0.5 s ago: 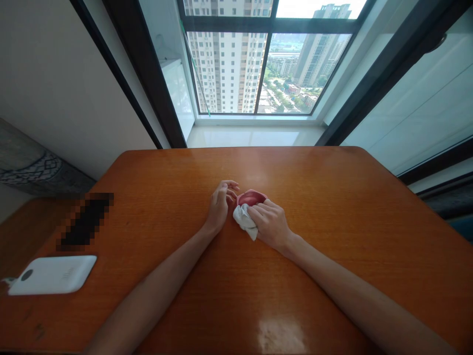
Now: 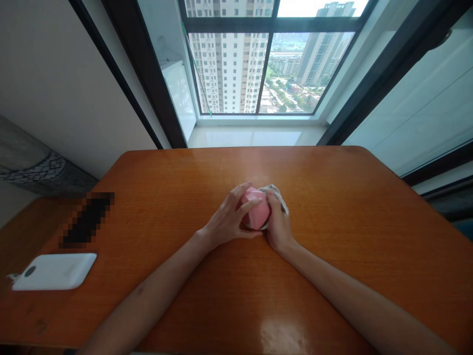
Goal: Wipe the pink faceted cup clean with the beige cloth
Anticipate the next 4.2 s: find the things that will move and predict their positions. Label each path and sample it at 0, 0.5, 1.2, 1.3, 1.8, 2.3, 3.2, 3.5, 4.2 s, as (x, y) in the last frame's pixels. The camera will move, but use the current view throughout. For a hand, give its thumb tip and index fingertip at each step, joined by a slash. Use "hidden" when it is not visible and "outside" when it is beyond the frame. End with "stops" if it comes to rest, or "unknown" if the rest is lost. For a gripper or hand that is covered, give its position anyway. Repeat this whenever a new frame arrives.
pink faceted cup: (255, 209) (253, 216) (254, 220) (255, 220) (256, 221) (256, 222) (253, 219) stops
beige cloth: (276, 198) (279, 210) (280, 210) (281, 210) (280, 212) stops
left hand: (259, 235)/(260, 200) (260, 237)/(253, 198) (255, 251)/(262, 211) (257, 246)/(261, 208) (261, 247)/(261, 203) (261, 247)/(261, 204) (256, 251)/(262, 208) (259, 247)/(261, 205) (261, 244)/(256, 197)
right hand: (269, 192)/(259, 196) (265, 195)/(256, 212) (266, 195)/(256, 216) (266, 195)/(256, 213) (267, 196)/(259, 215) stops

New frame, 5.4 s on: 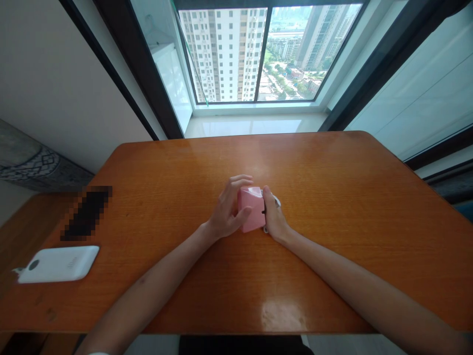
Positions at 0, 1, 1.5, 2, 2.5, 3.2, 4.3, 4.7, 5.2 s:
left hand: (253, 213)/(252, 186) (250, 191)/(254, 188) (258, 209)/(263, 196) (251, 187)/(255, 190) (259, 213)/(262, 193) (259, 215)/(260, 191) (254, 207)/(261, 191) (258, 212)/(262, 194) (247, 192)/(255, 187)

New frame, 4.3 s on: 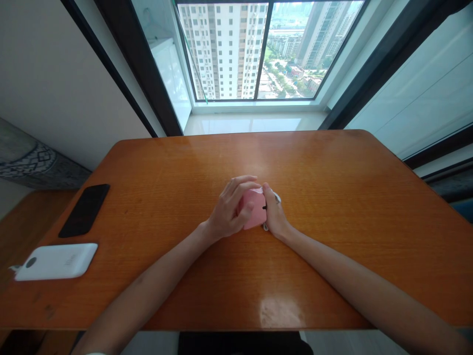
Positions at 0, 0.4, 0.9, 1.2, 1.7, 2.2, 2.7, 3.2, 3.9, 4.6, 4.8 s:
left hand: (255, 205)/(261, 188) (259, 209)/(263, 192) (248, 190)/(255, 184) (260, 216)/(266, 198) (251, 185)/(257, 190) (258, 217)/(265, 197) (248, 185)/(256, 188) (258, 208)/(262, 191) (257, 214)/(259, 189) (248, 183)/(255, 190) (245, 189)/(252, 182)

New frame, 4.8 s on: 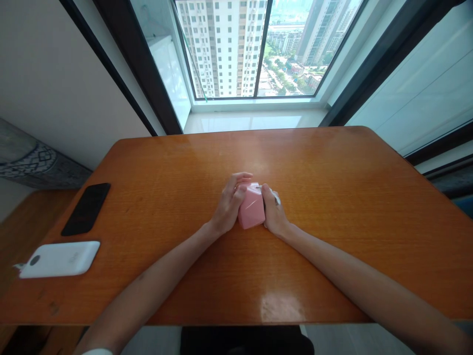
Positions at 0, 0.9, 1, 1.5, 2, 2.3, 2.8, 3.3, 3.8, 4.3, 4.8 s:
left hand: (244, 186)/(251, 180) (245, 187)/(252, 182) (251, 203)/(254, 182) (259, 200)/(258, 186) (257, 205)/(257, 183) (258, 209)/(263, 191) (249, 183)/(254, 186) (259, 209)/(263, 191) (247, 191)/(252, 183) (257, 204)/(258, 188) (256, 205)/(256, 183)

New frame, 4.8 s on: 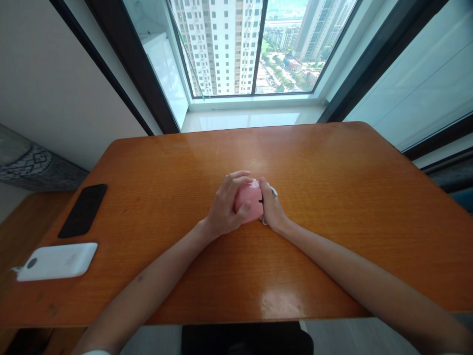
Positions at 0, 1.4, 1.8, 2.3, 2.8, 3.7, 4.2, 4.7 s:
left hand: (254, 203)/(253, 181) (234, 176)/(245, 179) (239, 200)/(253, 201) (251, 208)/(262, 208) (248, 209)/(263, 204) (249, 203)/(260, 188) (247, 199)/(254, 186) (245, 193)/(246, 192)

